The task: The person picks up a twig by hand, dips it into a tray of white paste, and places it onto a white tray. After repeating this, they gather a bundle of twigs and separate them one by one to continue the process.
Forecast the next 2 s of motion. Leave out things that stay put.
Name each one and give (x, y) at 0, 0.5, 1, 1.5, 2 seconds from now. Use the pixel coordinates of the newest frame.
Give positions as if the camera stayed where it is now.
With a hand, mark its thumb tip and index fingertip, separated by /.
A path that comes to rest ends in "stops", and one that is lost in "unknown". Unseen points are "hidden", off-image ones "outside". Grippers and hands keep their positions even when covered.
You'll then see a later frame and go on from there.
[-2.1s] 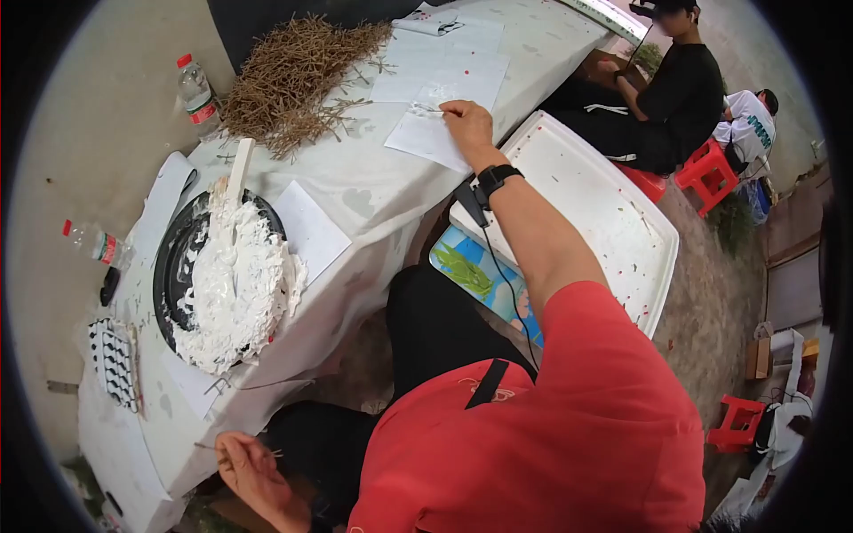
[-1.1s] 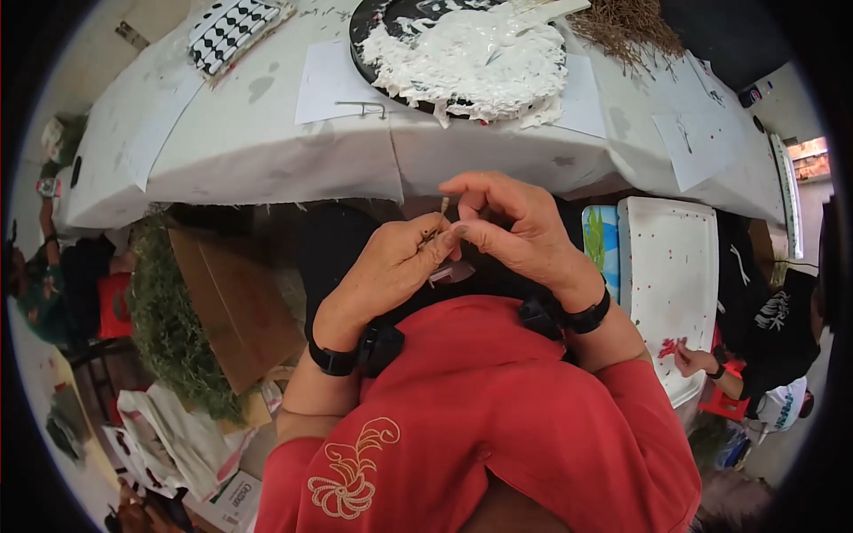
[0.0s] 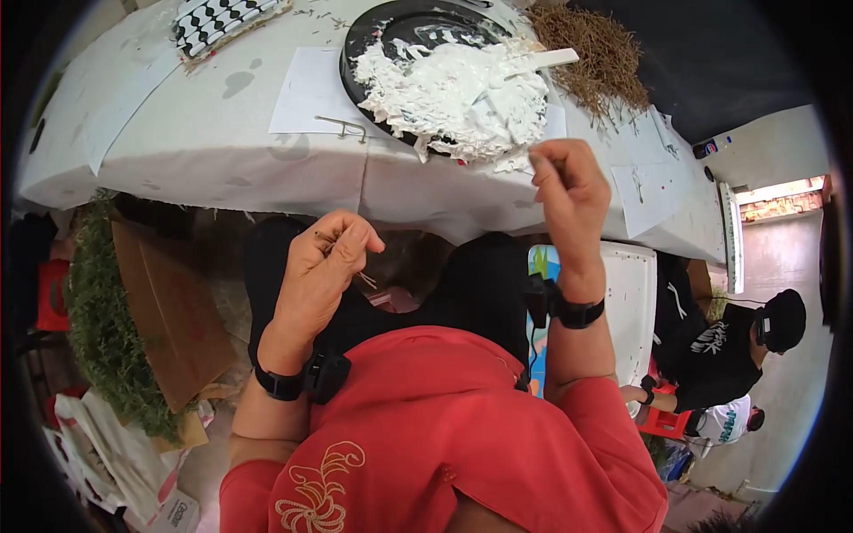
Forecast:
small bundle of brown twigs: (346, 260) (341, 256) (342, 258) (349, 260) (303, 250)
thin branched twig: (513, 151) (452, 76) (516, 88) (520, 142) (536, 129)
left hand: (364, 225)/(376, 249) (360, 222)/(372, 246) (361, 224)/(373, 248) (369, 228)/(380, 253) (315, 209)/(332, 234)
right hand: (535, 158)/(535, 152) (487, 77)/(489, 72) (554, 107)/(555, 104) (550, 165)/(551, 162) (557, 155)/(556, 154)

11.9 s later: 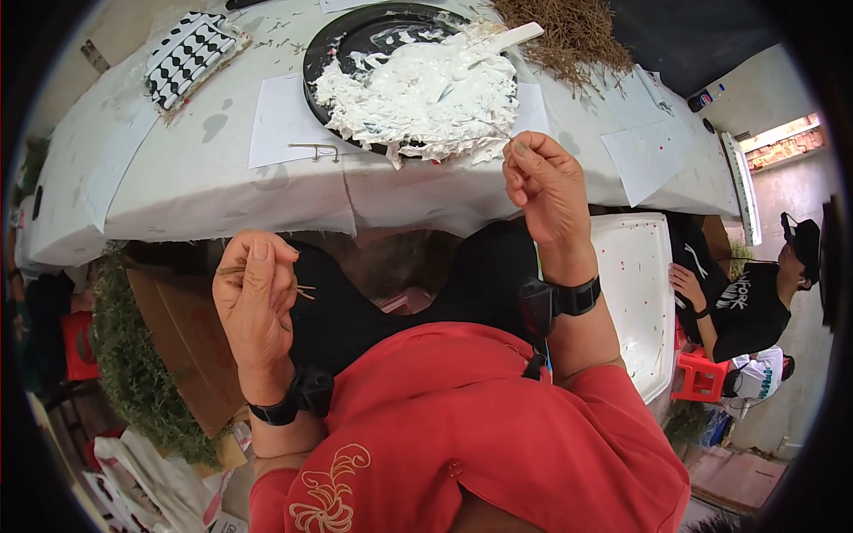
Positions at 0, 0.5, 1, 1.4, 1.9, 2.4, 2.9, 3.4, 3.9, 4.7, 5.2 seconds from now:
small bundle of brown twigs: (264, 278) (266, 277) (268, 282) (270, 285) (268, 263) (267, 248) (372, 205) (363, 238) (375, 219) (374, 265) (380, 257)
thin branched twig: (490, 141) (480, 145) (519, 117) (617, 106) (650, 143) (635, 159) (651, 166) stops
right hand: (523, 145)/(515, 146) (500, 155)/(499, 153) (544, 134)/(540, 134) (624, 120)/(624, 120) (661, 156)/(662, 160) (649, 171)/(649, 168) (511, 195)/(503, 184) (428, 216)/(427, 207) (434, 204)/(430, 195) (428, 246)/(429, 238) (449, 218)/(444, 211)

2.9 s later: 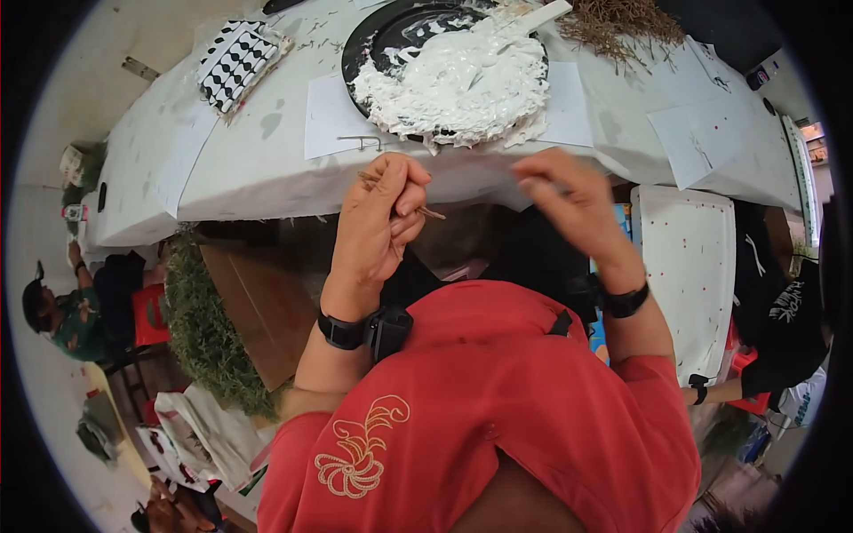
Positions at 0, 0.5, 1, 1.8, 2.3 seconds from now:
small bundle of brown twigs: (400, 196) (395, 223) (405, 207) (404, 247) (410, 239)
left hand: (394, 162)/(416, 179) (407, 177)/(430, 176) (426, 200)/(440, 196) (433, 233)/(435, 244) (419, 222)/(429, 233)
right hand: (536, 182)/(529, 171) (454, 203)/(453, 195) (455, 193)/(451, 186) (451, 231)/(449, 225) (469, 206)/(462, 201)

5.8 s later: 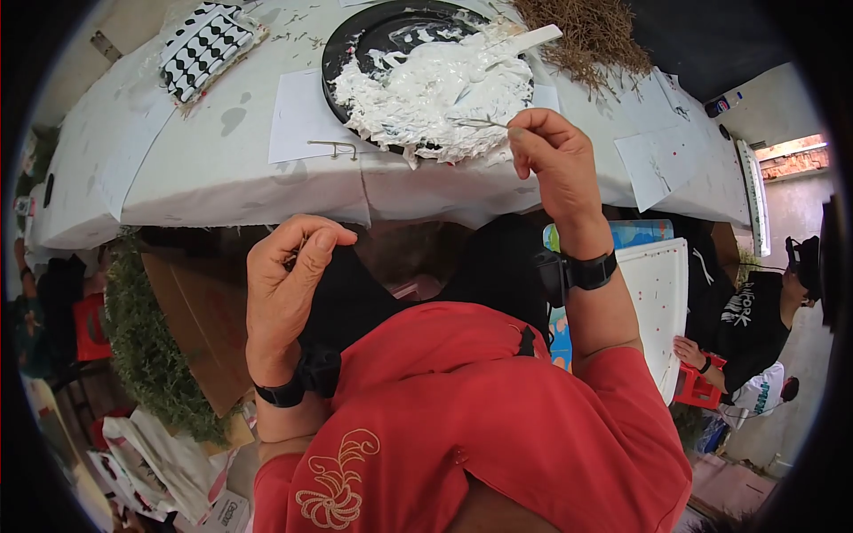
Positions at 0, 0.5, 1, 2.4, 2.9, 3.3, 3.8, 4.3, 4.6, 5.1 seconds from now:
thin branched twig: (481, 123) (534, 96) (462, 143) (492, 95) (458, 130) (522, 106) (465, 144) (486, 118) (501, 119) (471, 133)
right hand: (512, 133)/(509, 133) (560, 103)/(562, 99) (485, 154)/(486, 147) (527, 102)/(526, 97) (490, 136)/(491, 132) (548, 109)/(552, 107) (499, 141)/(496, 140) (521, 129)/(522, 127) (536, 123)/(538, 123) (502, 144)/(501, 141)

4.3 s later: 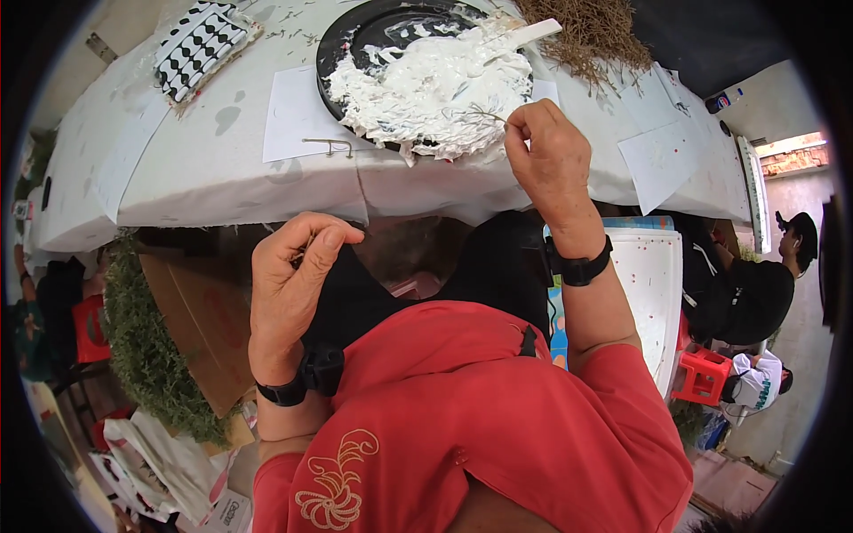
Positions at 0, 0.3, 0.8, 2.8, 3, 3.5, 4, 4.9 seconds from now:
thin branched twig: (485, 115) (501, 115) (470, 129) (483, 124) (507, 122) (491, 129) (494, 98) (505, 140)
right hand: (521, 125)/(523, 124) (537, 119)/(538, 119) (502, 141)/(501, 138) (518, 134)/(520, 133) (537, 130)/(537, 127) (523, 149)/(519, 143) (528, 137)/(532, 134) (523, 140)/(529, 145)

